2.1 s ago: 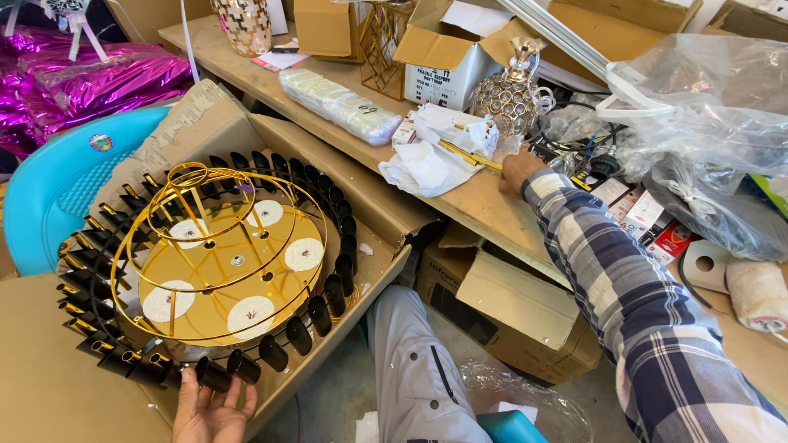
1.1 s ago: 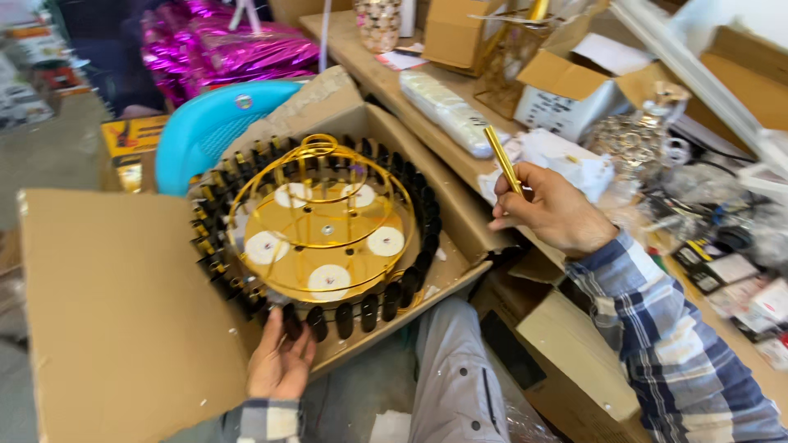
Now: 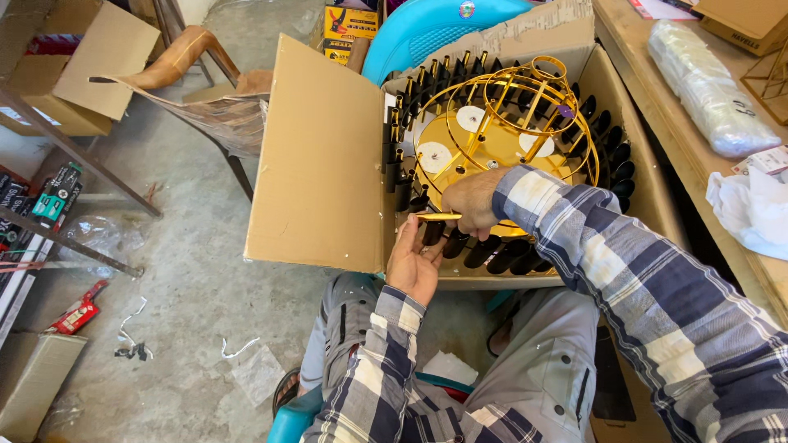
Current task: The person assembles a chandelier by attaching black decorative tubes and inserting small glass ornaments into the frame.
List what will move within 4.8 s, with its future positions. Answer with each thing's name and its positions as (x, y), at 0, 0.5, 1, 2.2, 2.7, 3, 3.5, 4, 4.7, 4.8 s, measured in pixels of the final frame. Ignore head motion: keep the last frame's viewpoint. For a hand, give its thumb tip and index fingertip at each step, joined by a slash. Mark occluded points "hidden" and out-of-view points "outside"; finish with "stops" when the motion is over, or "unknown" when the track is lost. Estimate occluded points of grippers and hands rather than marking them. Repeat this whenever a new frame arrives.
round gold chandelier with black tubes: (502, 165) (501, 166) (499, 166) (486, 160) (481, 159) (484, 158) (484, 159) (484, 159) (493, 154) (497, 154)
left hand: (411, 214)/(417, 216) (407, 214)/(412, 220) (406, 210)/(415, 219) (429, 234)/(423, 234) (429, 236)/(426, 235) (430, 235)/(428, 235) (429, 236)/(429, 235) (430, 233)/(429, 235) (452, 212)/(442, 212) (455, 211)/(440, 215)
right hand: (464, 230)/(455, 229) (512, 221)/(495, 223) (483, 220)/(479, 205) (454, 211)/(469, 205) (461, 210)/(481, 204) (458, 210)/(479, 207) (455, 212)/(473, 208) (454, 212)/(463, 208) (449, 210)/(464, 205) (446, 209)/(461, 203)

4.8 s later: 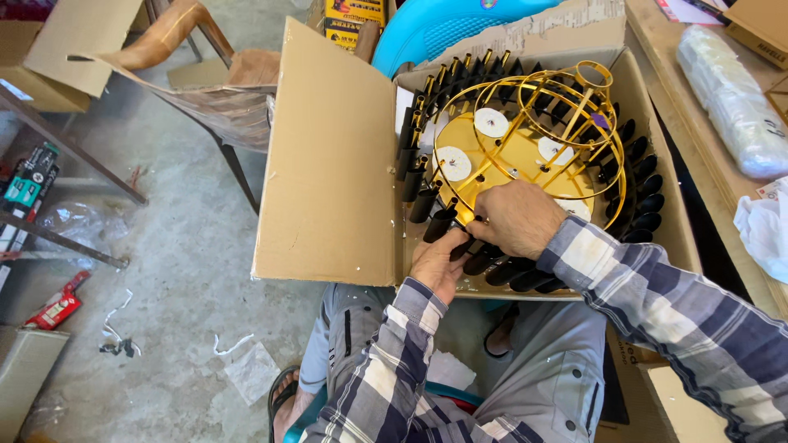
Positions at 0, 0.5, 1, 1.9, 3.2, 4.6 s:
left hand: (476, 229)/(456, 228) (475, 229)/(450, 230) (474, 232)/(450, 231) (468, 234)/(444, 235) (465, 238)/(447, 236) (462, 237)/(453, 235)
right hand: (467, 226)/(482, 220) (520, 210)/(503, 218) (494, 219)/(487, 214) (474, 216)/(466, 207) (466, 231)/(459, 225) (458, 234)/(450, 226)

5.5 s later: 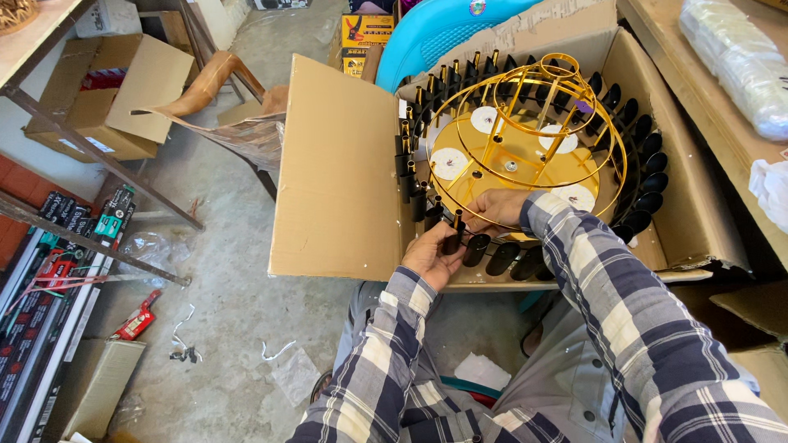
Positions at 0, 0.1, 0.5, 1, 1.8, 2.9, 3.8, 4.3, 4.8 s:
right hand: (465, 227)/(464, 229) (464, 227)/(464, 231) (459, 227)/(468, 233) (457, 212)/(468, 231) (454, 196)/(461, 228) (465, 228)/(469, 234) (458, 220)/(473, 228) stops

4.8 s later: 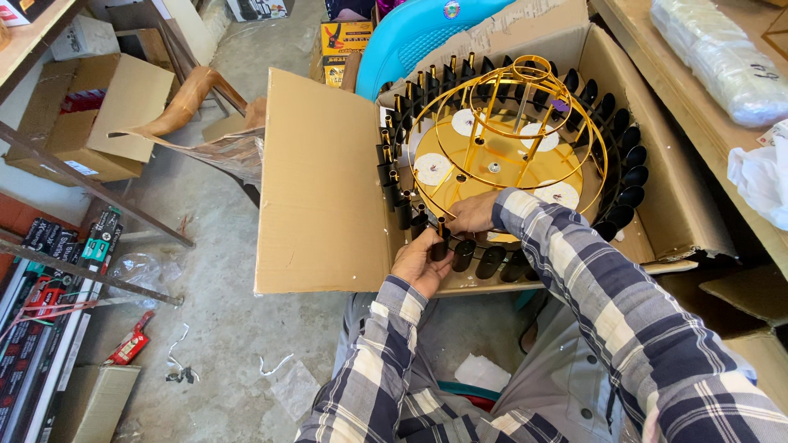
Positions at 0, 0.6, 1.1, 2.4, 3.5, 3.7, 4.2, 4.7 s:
round gold chandelier with black tubes: (506, 167) (505, 166) (507, 166) (488, 159) (492, 157) (491, 159) (492, 164) (503, 176)
thin gold tube: hidden hidden hidden outside outside outside outside (664, 186)
left hand: (447, 237)/(439, 237) (446, 238)/(440, 239) (442, 226)/(439, 230) (442, 238)/(448, 243) (441, 236)/(445, 247) (441, 240)/(448, 248) (447, 241)/(450, 248) (461, 251)/(459, 252)
right hand: (448, 223)/(461, 229) (447, 225)/(460, 233) (450, 218)/(456, 228) outside outside outside outside (726, 176)/(723, 171)

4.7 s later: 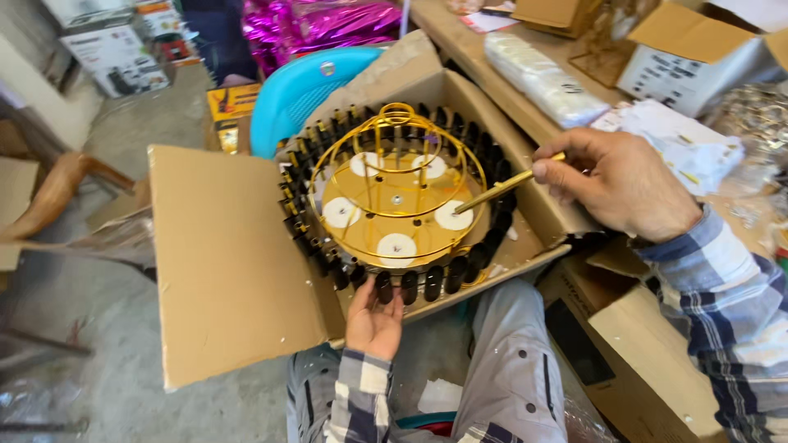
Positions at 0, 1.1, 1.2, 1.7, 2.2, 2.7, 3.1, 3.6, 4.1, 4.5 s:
left hand: (373, 280)/(372, 280) (375, 281)/(374, 282) (374, 280)/(374, 280) (381, 284)/(378, 277) (384, 284)/(380, 275) (384, 283)/(379, 278) (387, 271)/(378, 270) (388, 269)/(378, 271) (391, 271)/(377, 272) (381, 272)/(370, 271)
right hand: (537, 170)/(537, 166) (376, 264)/(388, 258) (374, 264)/(386, 257) (373, 265)/(388, 257) (377, 268)/(390, 260) (374, 270)/(389, 262) (373, 269)/(388, 258) (381, 266)/(383, 258) (379, 264)/(378, 253) (445, 238)/(448, 228)

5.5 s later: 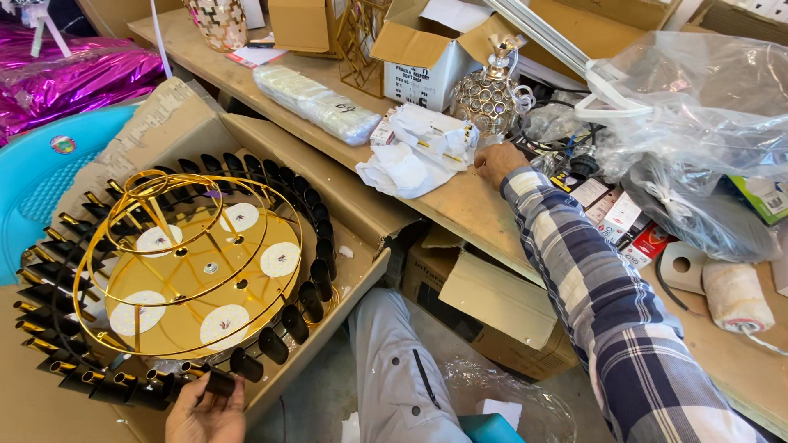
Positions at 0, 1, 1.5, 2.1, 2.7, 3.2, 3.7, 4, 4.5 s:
round gold chandelier with black tubes: (191, 271) (195, 278) (211, 278) stops
thin gold tube: (193, 368) (208, 371) (223, 360) (219, 362) (221, 367) (224, 366) (222, 367) stops
left hand: (206, 375)/(203, 381) (216, 378)/(206, 385) (233, 368)/(225, 371) (230, 369)/(220, 371) (230, 371)/(220, 371) (233, 373)/(223, 373) (232, 373)/(221, 372) (233, 372)/(223, 372) (225, 377)/(215, 376)
right hand: (486, 169)/(476, 171) (394, 222)/(399, 229) (208, 357)/(215, 350) (225, 338)/(227, 338) (232, 365)/(227, 364) (232, 361)/(235, 361) (231, 364)/(231, 367) (235, 361)/(232, 364) (236, 362)/(239, 364)

